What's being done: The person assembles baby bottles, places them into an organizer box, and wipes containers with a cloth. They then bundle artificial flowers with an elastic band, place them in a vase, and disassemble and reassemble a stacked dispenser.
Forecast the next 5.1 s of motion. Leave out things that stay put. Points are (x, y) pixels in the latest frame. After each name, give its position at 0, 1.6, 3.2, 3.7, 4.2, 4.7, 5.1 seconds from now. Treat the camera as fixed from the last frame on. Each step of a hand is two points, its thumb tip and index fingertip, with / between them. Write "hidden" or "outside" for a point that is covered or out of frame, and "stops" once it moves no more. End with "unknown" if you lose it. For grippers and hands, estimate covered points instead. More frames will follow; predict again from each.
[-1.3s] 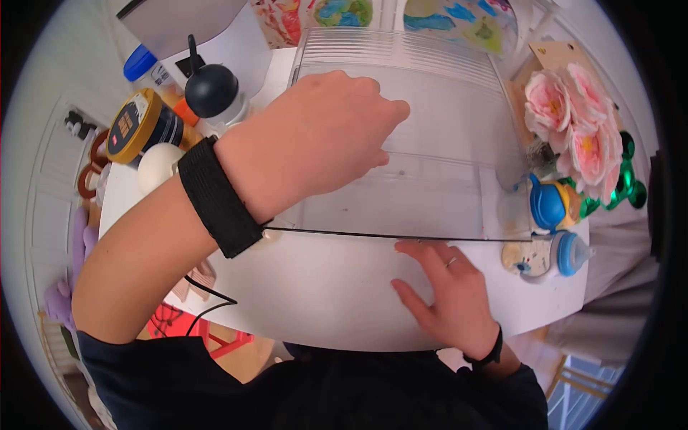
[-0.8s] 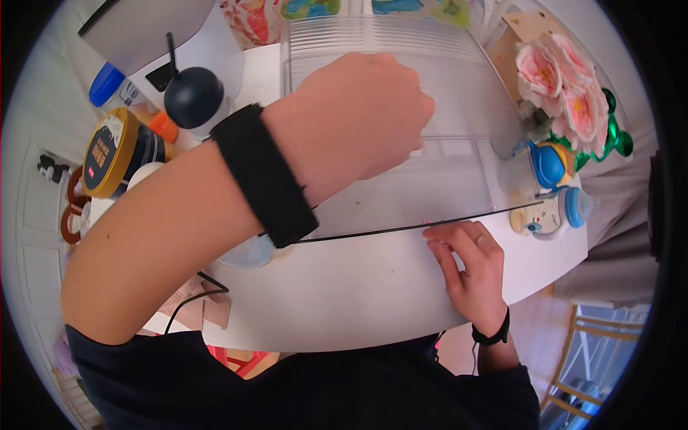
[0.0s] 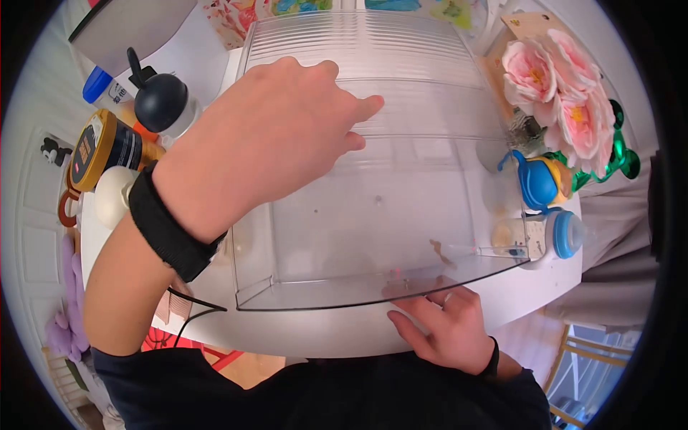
clear organizer drawer with gold handle: (376, 220) (382, 223) (382, 223) (382, 223) (379, 234) (381, 256) (374, 261)
left hand: (346, 139)/(370, 106) (354, 135)/(376, 96) (349, 141)/(362, 106) (348, 135)/(368, 99) (354, 136)/(369, 101) (351, 133)/(368, 101) (343, 136)/(353, 101)

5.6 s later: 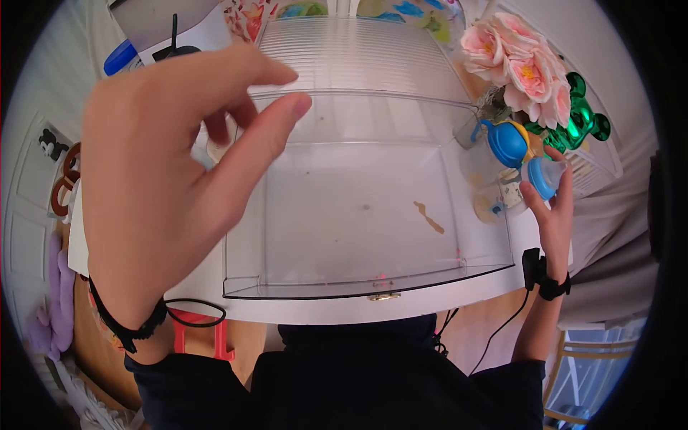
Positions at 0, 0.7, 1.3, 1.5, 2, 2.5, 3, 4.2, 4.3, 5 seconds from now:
tall baby bottle with blue collar and white handles: (521, 188) (579, 188) (317, 197) (297, 212) (307, 234) (291, 244) (282, 250) (283, 245) (283, 247) (280, 251)
blue and yellow lidded sippy cup: (496, 154) (496, 154) (496, 154) (496, 154) (496, 154) (496, 154) (496, 154) (496, 154) (498, 152) (535, 168)
left hand: (278, 104)/(280, 80) (266, 148)/(265, 138) (282, 162)/(271, 160) (285, 162)/(272, 156) (287, 173)/(300, 165) (282, 158)/(292, 149) (282, 194)/(307, 169) (294, 212)/(313, 175) stops
right hand: (525, 180)/(545, 149) (604, 179)/(613, 163) (292, 137)/(345, 157) (275, 147)/(318, 167) (291, 196)/(313, 162) (275, 238)/(315, 192) (283, 242)/(293, 216) (534, 164)/(545, 150) (514, 161)/(533, 139) (532, 176)/(562, 146)

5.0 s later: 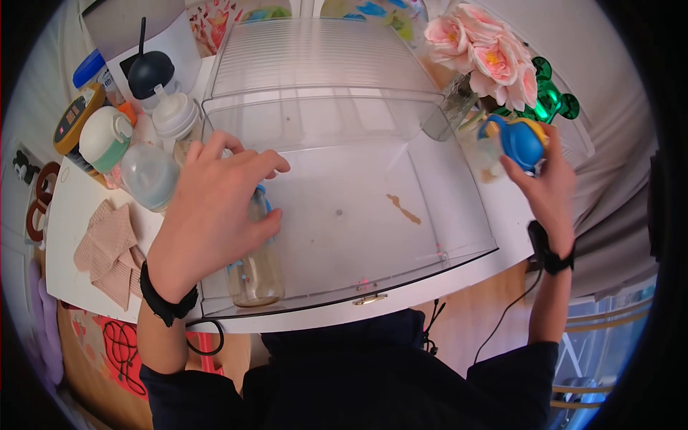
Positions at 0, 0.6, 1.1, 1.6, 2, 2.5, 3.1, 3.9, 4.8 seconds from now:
blue and yellow lidded sippy cup: (507, 148) (360, 210) (306, 229) stops
baby bottle with yellow collar and green handles: (498, 134) (498, 134) (498, 134) (498, 134) (498, 134) (498, 134) (498, 134) (485, 139) (530, 180)
left hand: (266, 212)/(278, 173) (266, 209)/(278, 171) (253, 195)/(278, 168) (256, 190)/(281, 169) (261, 190)/(283, 170) (285, 241)/(292, 180) (308, 293)/(317, 194) (310, 290)/(315, 195) (311, 288)/(314, 193)
right hand: (505, 157)/(533, 126) (350, 208)/(372, 171) (297, 212)/(324, 200) (298, 218)/(325, 191) (296, 235)/(316, 188) (306, 240)/(320, 195) (316, 246)/(327, 183) (498, 139)/(519, 124) (552, 175)/(573, 124)

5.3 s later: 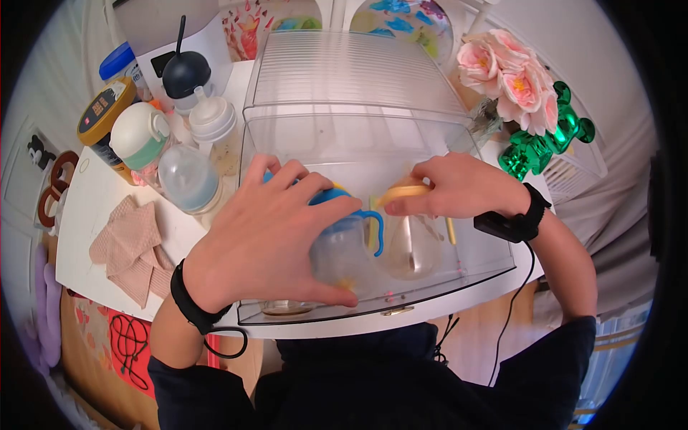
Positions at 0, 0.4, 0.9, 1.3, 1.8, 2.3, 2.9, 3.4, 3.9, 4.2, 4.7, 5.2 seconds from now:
tall baby bottle with blue collar and white handles: (286, 267) (286, 268) (283, 263) (282, 259) (284, 256) (284, 257) (276, 218) stops
blue and yellow lidded sippy cup: (342, 245) (341, 244) (341, 244) (343, 242) (338, 242) (340, 241) (333, 212) stops
baby bottle with yellow collar and green handles: (411, 228) (403, 245) (399, 244) (403, 244) (402, 246) (399, 245) (404, 239) (408, 232) (406, 237) (407, 237) stops
left hand: (344, 298)/(350, 210) (343, 298)/(351, 205) (346, 302)/(355, 207) (348, 292)/(355, 212) (348, 292)/(357, 210) (351, 296)/(358, 212) (386, 324)/(378, 250) (387, 322)/(391, 263) (376, 285)/(388, 263) (374, 289)/(386, 267) (383, 279)/(383, 266) (381, 280)/(386, 266)
right hand: (391, 206)/(432, 199) (386, 212)/(399, 209) (389, 216)/(390, 185) (392, 212)/(389, 180) (403, 214)/(386, 178) (408, 218)/(381, 180) (408, 220)/(378, 185) (406, 222)/(376, 183) (393, 182)/(365, 140) (263, 145)/(254, 111) (158, 126)/(172, 88) (187, 203)/(200, 136)

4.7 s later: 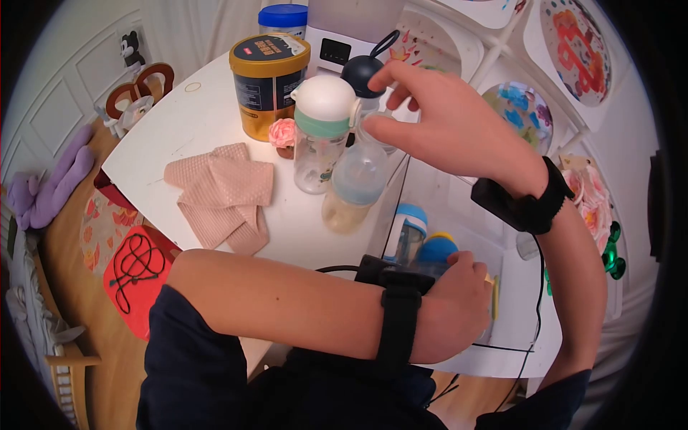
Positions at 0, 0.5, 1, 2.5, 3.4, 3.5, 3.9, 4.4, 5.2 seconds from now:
baby bottle with pale blue collar and domed cap: (354, 188) (357, 187) (380, 155) (349, 199) (375, 201) stops
baby bottle with white collar and handles: (376, 142) (376, 142) (376, 142) (376, 142) (373, 141) (378, 130) (545, 125) (539, 274) (497, 310)
left hand: (454, 322)/(456, 312) (452, 322)/(458, 313) (450, 324)/(460, 315) (438, 327)/(458, 315) (433, 337)/(476, 317) (434, 338)/(482, 315) (433, 344)/(482, 317) stops
right hand: (380, 120)/(386, 92) (360, 195)/(384, 145) (387, 167)/(402, 118) (351, 213)/(369, 170) (372, 162)/(380, 116) (375, 152)/(389, 108) (545, 144)/(559, 91) (537, 263)/(561, 251) (500, 279)/(515, 286)

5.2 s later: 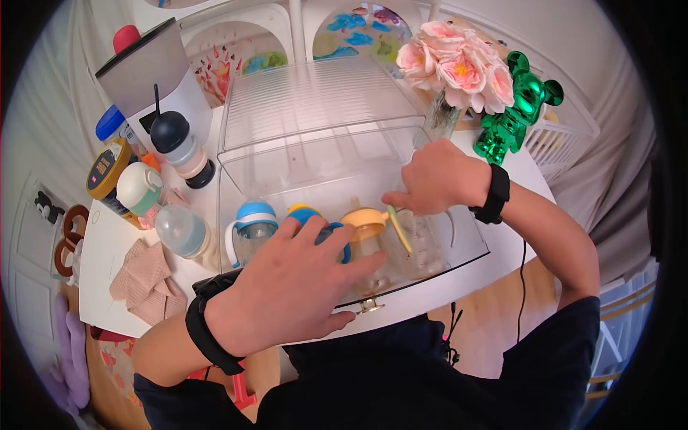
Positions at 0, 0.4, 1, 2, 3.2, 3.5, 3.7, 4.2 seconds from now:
clear bottle with white and mint green lid: (146, 197) (146, 197) (146, 197) (146, 188) (366, 149) (371, 171) (370, 179) (379, 175)
left hand: (342, 313)/(378, 258) (340, 312)/(378, 256) (332, 323)/(370, 248) (189, 250)/(200, 207) (359, 167)/(360, 107) (358, 192)/(344, 145) (355, 191)/(347, 161) (373, 179)/(362, 160)
right hand: (397, 201)/(428, 194) (412, 201)/(432, 203) (415, 208)/(411, 197) (409, 216)/(407, 191) (411, 216)/(419, 192) (410, 215)/(419, 192) (410, 216)/(416, 188) (414, 221)/(414, 189)

